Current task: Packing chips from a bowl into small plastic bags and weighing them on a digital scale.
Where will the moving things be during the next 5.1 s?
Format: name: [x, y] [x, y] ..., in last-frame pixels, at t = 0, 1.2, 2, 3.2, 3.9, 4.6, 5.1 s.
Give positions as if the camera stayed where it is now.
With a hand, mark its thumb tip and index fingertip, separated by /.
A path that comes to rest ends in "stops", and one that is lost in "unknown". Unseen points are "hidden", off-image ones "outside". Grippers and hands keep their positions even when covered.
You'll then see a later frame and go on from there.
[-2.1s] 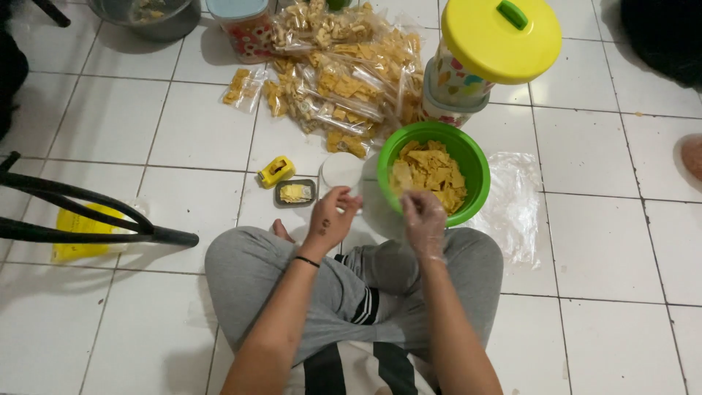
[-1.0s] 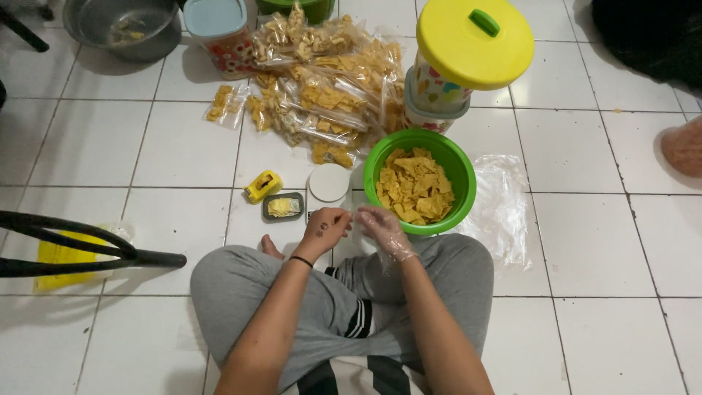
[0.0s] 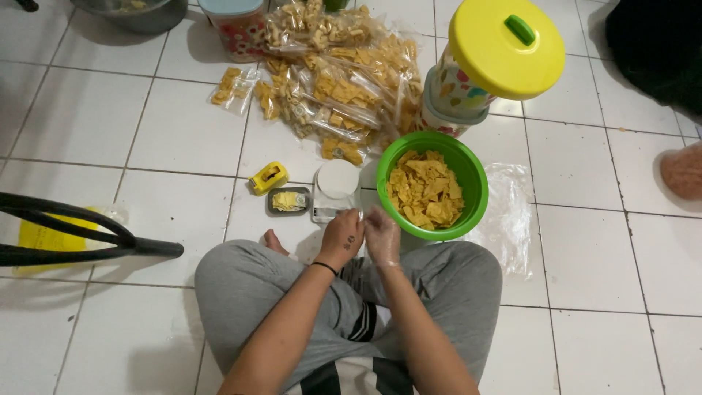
small clear plastic bag: [362, 225] [364, 218] [365, 218] [354, 233] [368, 228] [370, 212] [361, 211]
left hand: [360, 218]/[357, 227] [374, 233]/[369, 241] [358, 201]/[348, 188] [331, 199]/[341, 204] [341, 207]/[352, 208] [339, 201]/[349, 200] [335, 200]/[343, 198]
right hand: [365, 225]/[370, 210] [379, 188]/[376, 207] [360, 204]/[359, 201] [365, 248]/[351, 228] [391, 240]/[381, 215] [468, 202]/[458, 191] [420, 210]/[427, 183]

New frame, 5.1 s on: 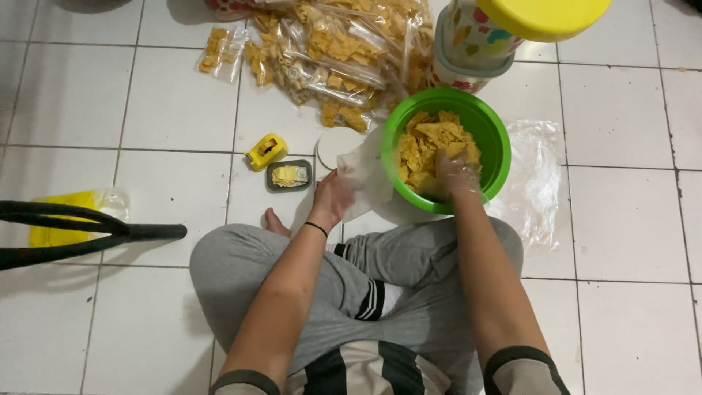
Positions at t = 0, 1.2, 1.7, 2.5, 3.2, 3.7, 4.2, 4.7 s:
small clear plastic bag: [367, 181] [379, 176] [377, 169] [382, 178] [383, 171] [384, 172] [376, 170] [363, 174]
handful of yellow chips: hidden [408, 154] [383, 159] [398, 167] [368, 179] [367, 180] [356, 178] [345, 182]
left hand: [339, 170]/[347, 168] [344, 168]/[355, 168] [346, 166]/[358, 165] [348, 165]/[360, 166] [352, 163]/[360, 169] [362, 174]/[362, 169] [341, 161]/[348, 167] [331, 161]/[344, 166]
right hand: [433, 177]/[441, 146] [398, 172]/[409, 163] [374, 154]/[380, 164] [395, 169]/[413, 158] [407, 152]/[410, 154] [406, 154]/[404, 168] [433, 128]/[435, 135] [439, 159]/[448, 157]

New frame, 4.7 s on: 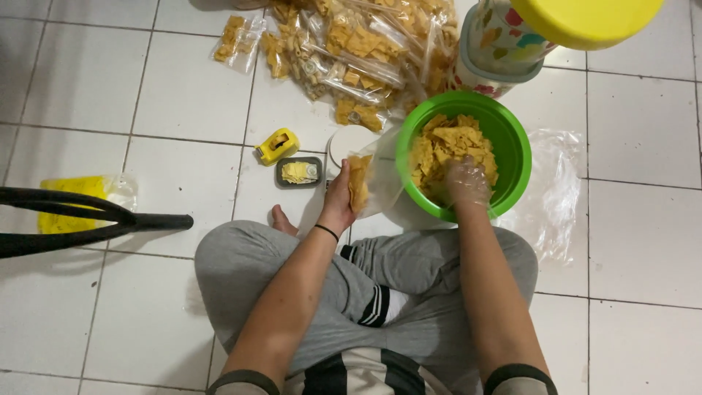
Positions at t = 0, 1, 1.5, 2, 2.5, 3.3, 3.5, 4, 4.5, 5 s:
small clear plastic bag: [377, 176] [377, 174] [382, 175] [382, 171] [383, 158] [378, 159] [371, 174] [364, 155] [365, 131] [360, 127]
pinch of yellow chips: hidden [458, 160] [414, 169] hidden hidden hidden hidden hidden hidden hidden
left hand: [345, 160]/[358, 166] [342, 164]/[356, 167] [346, 163]/[360, 166] [341, 160]/[356, 160] [360, 163]/[361, 152] [363, 176]/[351, 137] [369, 173]/[363, 169] [344, 149]/[349, 152] [350, 118]/[348, 118] [332, 163]/[331, 157]
right hand: [455, 163]/[464, 161] [465, 170]/[464, 153] [421, 169]/[432, 159] [410, 162]/[447, 136] [394, 179]/[391, 179] [389, 164]/[393, 161] [387, 154]/[388, 153] [382, 150]/[386, 148] [417, 168]/[418, 163] [418, 180]/[421, 177]

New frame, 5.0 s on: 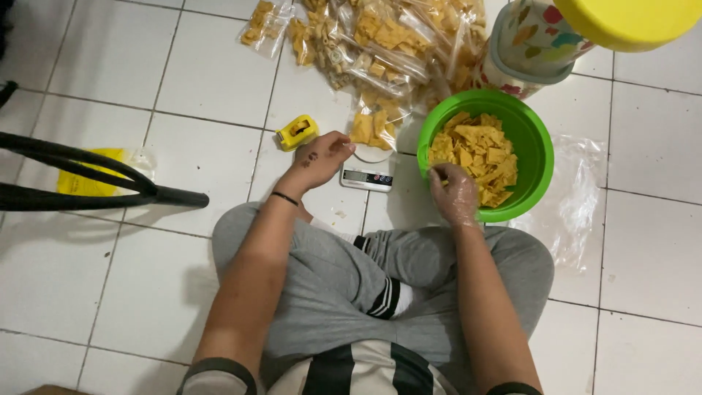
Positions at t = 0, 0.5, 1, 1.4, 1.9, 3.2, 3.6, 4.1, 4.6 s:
small clear plastic bag: [378, 118] [378, 118] [378, 118] [378, 126] [364, 168] [379, 209] [396, 192] [386, 178] [372, 170]
left hand: [348, 150]/[347, 144] [348, 154]/[342, 151] [351, 150]/[347, 149] [352, 150]/[348, 149] [362, 138]/[363, 170] [384, 180]/[375, 203] [385, 185]/[368, 196] [358, 148]/[375, 166] [340, 139]/[356, 150]
right hand: [433, 173]/[436, 171] [430, 172]/[436, 171] [373, 123]/[401, 91] [386, 111]/[411, 104] [371, 175]/[377, 179] [386, 194]/[386, 192] [415, 186]/[413, 190] [412, 175]/[410, 174] [443, 178]/[455, 160]

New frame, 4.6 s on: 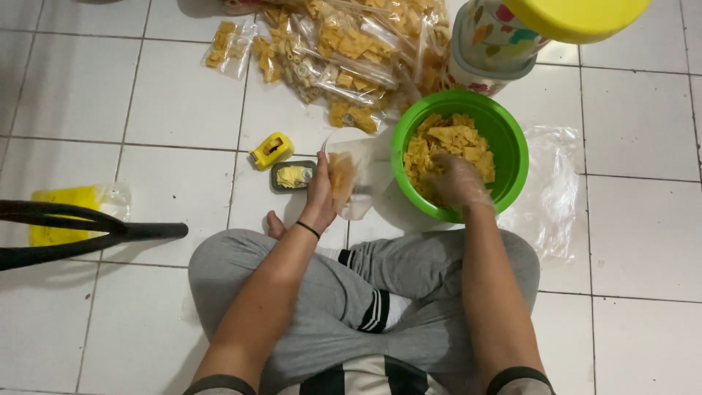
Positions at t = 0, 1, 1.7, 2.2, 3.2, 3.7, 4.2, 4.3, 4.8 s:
small clear plastic bag: [355, 178] [358, 173] [358, 171] [360, 171] [344, 137] [345, 138] stops
left hand: [319, 150]/[337, 159] [317, 148]/[336, 159] [313, 151]/[331, 161] [314, 147]/[334, 153] [322, 154]/[329, 168] [319, 146]/[323, 155] [344, 157]/[347, 160] [321, 152]/[325, 155] [307, 147]/[312, 152]
right hand: [425, 179]/[436, 160] [427, 185]/[431, 178] [426, 176]/[427, 169] [386, 176]/[396, 158] [359, 140]/[355, 123] [382, 113]/[383, 102] [396, 185]/[414, 165] [400, 186]/[414, 172] [408, 186]/[413, 177]

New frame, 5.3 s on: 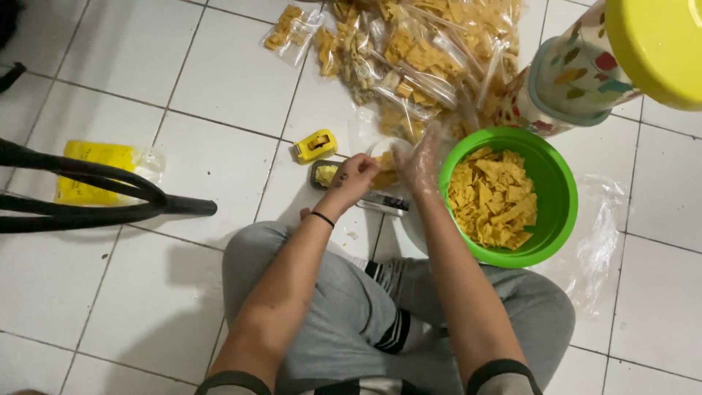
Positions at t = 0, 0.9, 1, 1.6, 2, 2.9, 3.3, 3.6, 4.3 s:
small clear plastic bag: [384, 156] [399, 185] [403, 188] [413, 201] [412, 203] [404, 199] stops
left hand: [379, 167]/[379, 170] [369, 157]/[376, 169] [371, 159]/[378, 171] [374, 164]/[382, 176] [370, 165]/[386, 185] [360, 160]/[389, 179] [364, 163]/[388, 187] [364, 164]/[385, 190] [359, 162]/[376, 181]
right hand: [393, 150]/[432, 126] [388, 213]/[409, 220] [390, 225]/[415, 231] [474, 184]/[453, 208] [464, 191]/[459, 217] [456, 203]/[458, 200] [459, 200]/[461, 195] [458, 201]/[455, 197] [479, 205]/[485, 184]

